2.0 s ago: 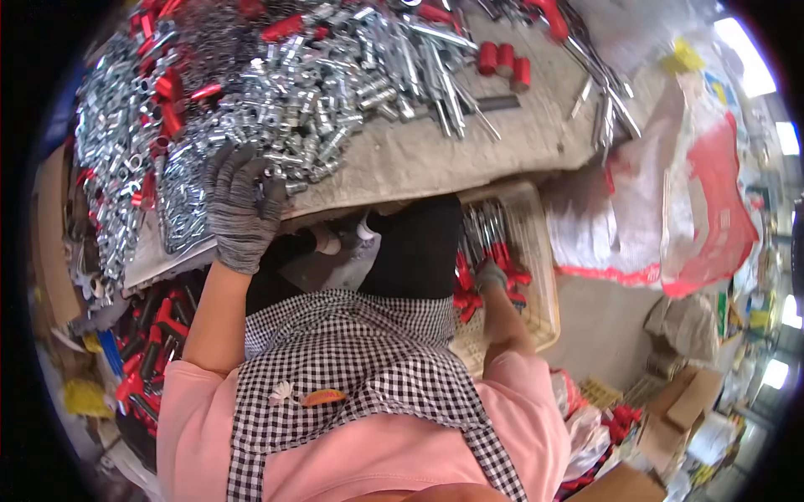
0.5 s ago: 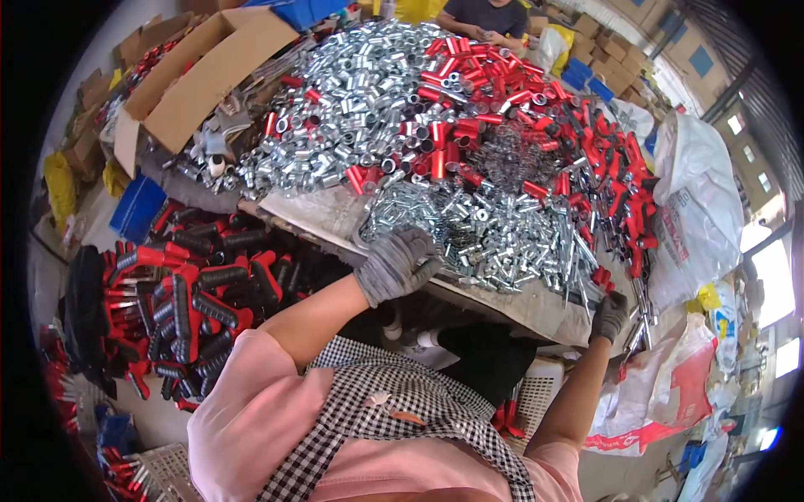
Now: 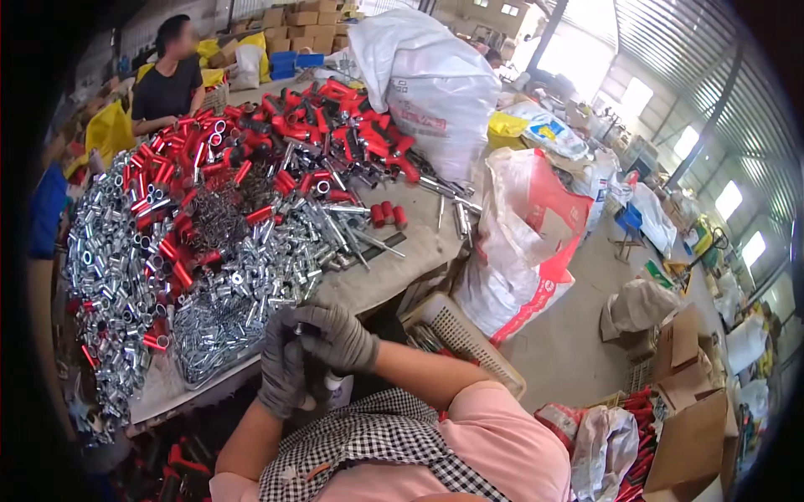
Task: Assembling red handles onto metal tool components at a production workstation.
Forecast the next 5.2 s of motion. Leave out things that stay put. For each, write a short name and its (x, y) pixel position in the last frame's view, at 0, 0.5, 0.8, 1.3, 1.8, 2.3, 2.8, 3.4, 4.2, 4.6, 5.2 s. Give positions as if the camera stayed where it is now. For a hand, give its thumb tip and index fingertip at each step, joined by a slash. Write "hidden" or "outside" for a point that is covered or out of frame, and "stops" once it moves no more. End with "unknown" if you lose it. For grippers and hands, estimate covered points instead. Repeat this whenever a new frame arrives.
long silver metal barrel: (312, 333) (270, 363) (275, 365) (278, 363) (268, 370) (247, 362) (253, 368) (271, 322) (252, 357) (265, 376) (284, 360)
small silver metal insert: hidden (249, 329) (251, 333) (252, 337) (239, 345) (220, 340) (223, 346) hidden hidden hidden hidden
left hand: (300, 348)/(293, 313) (248, 334)/(246, 317) (254, 338)/(245, 318) (261, 342)/(248, 320) (248, 350)/(239, 331) (226, 346)/(216, 327) (234, 353)/(222, 332) (192, 280)/(174, 255) (227, 353)/(218, 335) (272, 383)/(266, 363) (220, 350)/(196, 340)
right hand: (304, 345)/(290, 324) (278, 385)/(264, 360) (280, 384)/(268, 360) (283, 384)/(271, 352) (276, 388)/(264, 370) (257, 385)/(244, 364) (267, 394)/(255, 371) (272, 347)/(269, 334) (276, 370)/(264, 352) (287, 399)/(266, 363) (309, 374)/(295, 356)

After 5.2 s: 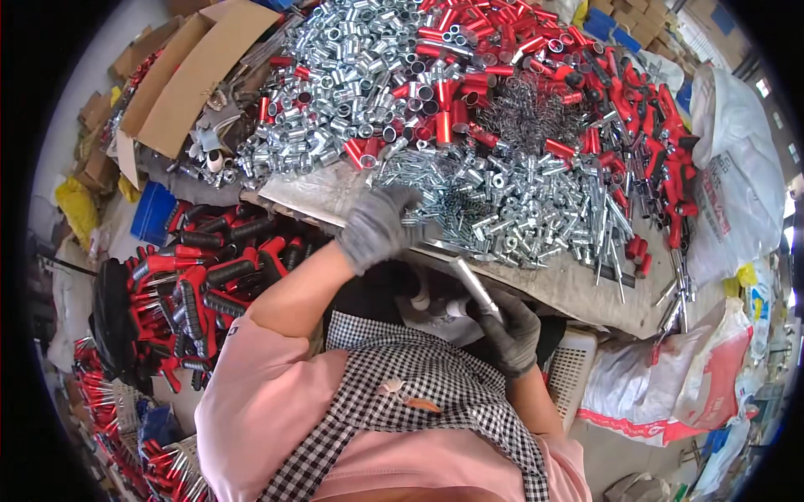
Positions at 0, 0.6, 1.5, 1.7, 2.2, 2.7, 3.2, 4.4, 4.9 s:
long silver metal barrel: (475, 287) (481, 285) (471, 251) (479, 263) (461, 306) (464, 309) (449, 299) (518, 273) (465, 295)
silver metal rod: hidden hidden hidden hidden hidden hidden hidden (379, 85) (411, 263)
left hand: (431, 226)/(413, 196) (376, 192)/(390, 150) (382, 154)/(389, 145) (409, 203)/(411, 188) (437, 310)/(466, 290) (437, 318)/(455, 300) (439, 312)/(453, 300) (354, 96)/(360, 84) (410, 270)/(420, 256)
right hand: (483, 320)/(487, 293) (488, 311)/(489, 286) (475, 284)/(476, 262) (480, 291)/(490, 266) (454, 326)/(461, 275) (467, 328)/(469, 299) (448, 320)/(453, 281) (518, 300)/(527, 280) (481, 319)/(492, 299)

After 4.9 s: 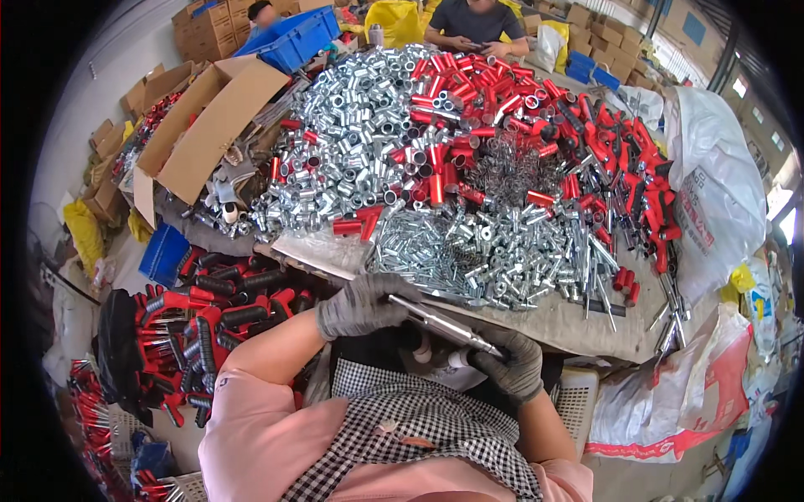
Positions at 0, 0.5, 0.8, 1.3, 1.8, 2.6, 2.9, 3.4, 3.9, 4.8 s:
long silver metal barrel: (460, 334) (440, 365) (451, 345) (465, 340) (458, 355) (465, 364) (451, 371) (447, 363) (454, 324) (436, 328)
red metal sleeve: (347, 227) (347, 227) (347, 227) (347, 227) (347, 227) (347, 227) (347, 227) (347, 227) (369, 219) (404, 270)
left hand: (409, 312)/(418, 301) (442, 347)/(430, 350) (436, 271)/(438, 257) (419, 243)/(428, 234) (448, 315)/(453, 319) (449, 376)/(453, 361) (442, 381)/(438, 354) (435, 379)/(423, 355) (373, 229)/(367, 190) (383, 268)/(410, 239)
right hand: (476, 355)/(485, 337) (432, 387)/(438, 351) (454, 365)/(459, 346) (465, 360)/(475, 337) (453, 379)/(471, 337) (459, 374)/(471, 345) (458, 381)/(458, 354) (453, 368)/(457, 346) (465, 356)/(465, 331) (453, 366)/(435, 346)

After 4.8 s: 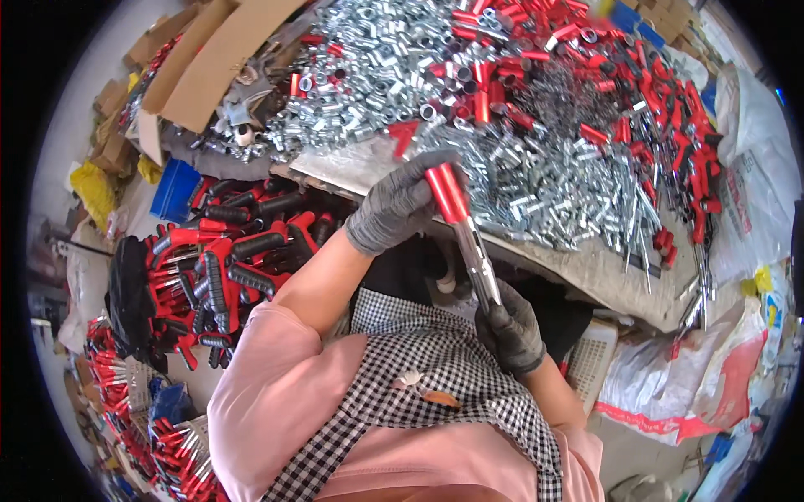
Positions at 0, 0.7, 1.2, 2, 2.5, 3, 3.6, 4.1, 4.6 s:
long silver metal barrel: (479, 264) (478, 271) (461, 291) (431, 287) hidden hidden hidden (437, 247) (434, 240)
red metal sleeve: (447, 193) (440, 208) (462, 226) (454, 232) (484, 260) (476, 231) (478, 238) (495, 274) (484, 316)
red and black pistol-grip handle: hidden hidden hidden hidden hidden (646, 91) (666, 149) (565, 301) (532, 334)
left hand: (425, 190)/(456, 158) (440, 225)/(447, 183) (448, 212)/(480, 197) (476, 263)/(463, 270) (485, 282)/(500, 252) (492, 251)/(491, 224) (491, 255)/(483, 233) (467, 283)/(480, 258) (458, 330)/(464, 315)
right hand: (497, 311)/(474, 283) (492, 311)/(480, 281) (476, 297)/(440, 293) (553, 159)/(559, 150) (517, 271)/(514, 242) (631, 100)/(647, 97) (662, 162)/(658, 139) (557, 322)/(556, 282) (528, 343)/(515, 321)

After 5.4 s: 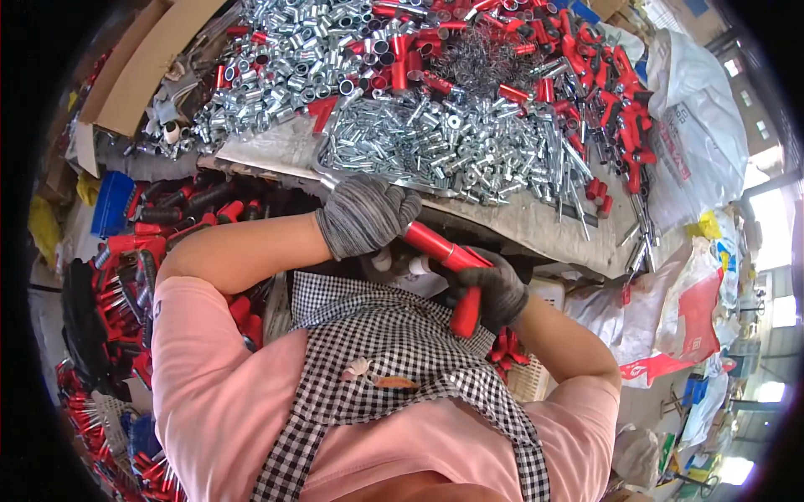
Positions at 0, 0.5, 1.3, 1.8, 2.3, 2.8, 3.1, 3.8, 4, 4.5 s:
long silver metal barrel: (352, 196) hidden hidden (376, 121) (395, 230) (402, 238) (357, 229) (351, 222) (350, 221) (372, 239)
red metal sleeve: (427, 241) (424, 245) (400, 236) (379, 186) (338, 266) hidden hidden hidden hidden hidden
red and black pistol-grip handle: (472, 279) (473, 267) (442, 264) (385, 248) (322, 283) (327, 289) (306, 286) (297, 280) (299, 283) (314, 292)
small silver nozzle tip: hidden hidden hidden hidden (536, 157) (410, 226) (357, 216) (371, 203) (376, 199) (403, 213)
silver threaded collar: hidden hidden hidden hidden hidden hidden hidden (334, 69) (354, 125) (377, 221)
left hand: (389, 234)/(400, 205) (392, 263)/(399, 238) (377, 223)/(372, 211) (351, 104)/(371, 95) (402, 228)/(402, 252) (407, 254)/(417, 232) (376, 238)/(392, 198) (357, 244)/(370, 205) (354, 246)/(370, 206) (385, 256)/(395, 224)
right hand: (460, 278)/(450, 257) (461, 280)/(451, 250) (427, 274)/(424, 239) (373, 273)/(390, 200) (527, 159)/(542, 161) (429, 230)/(419, 219) (375, 220)/(358, 202) (330, 63)/(339, 61) (358, 107)/(361, 110) (381, 230)/(371, 190)

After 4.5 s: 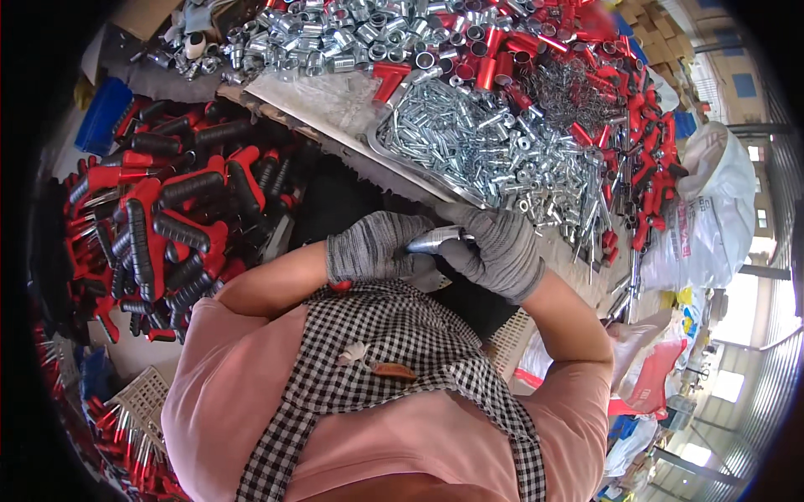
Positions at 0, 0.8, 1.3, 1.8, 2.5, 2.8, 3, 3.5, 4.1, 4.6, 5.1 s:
long silver metal barrel: (417, 245) (419, 248) (417, 235) (417, 239) hidden hidden hidden hidden (454, 318) (514, 338) hidden
red metal sleeve: hidden hidden hidden (442, 257) hidden hidden hidden hidden (483, 346) (509, 359) hidden
red and black pistol-grip handle: (339, 286) (341, 289) (355, 292) (468, 287) (437, 284) (437, 278) (438, 274) (439, 264) (469, 373) (502, 379) (436, 337)
left hand: (429, 269)/(443, 235) (431, 272)/(444, 243) (421, 248)/(413, 226) (434, 226)/(442, 227) (440, 251)/(449, 257) (435, 270)/(436, 271) (422, 282)/(425, 277) (423, 286)/(429, 276) (511, 333)/(499, 335) (522, 213)/(540, 196) (493, 200)/(505, 185)
right hand: (443, 249)/(444, 202) (471, 255)/(470, 206) (458, 254)/(460, 209) (462, 283)/(455, 269) (437, 250)/(435, 242) (423, 227)/(421, 217) (401, 216)/(398, 208) (433, 265)/(425, 251) (483, 342)/(448, 327) (509, 372)/(516, 363) (440, 328)/(441, 323)

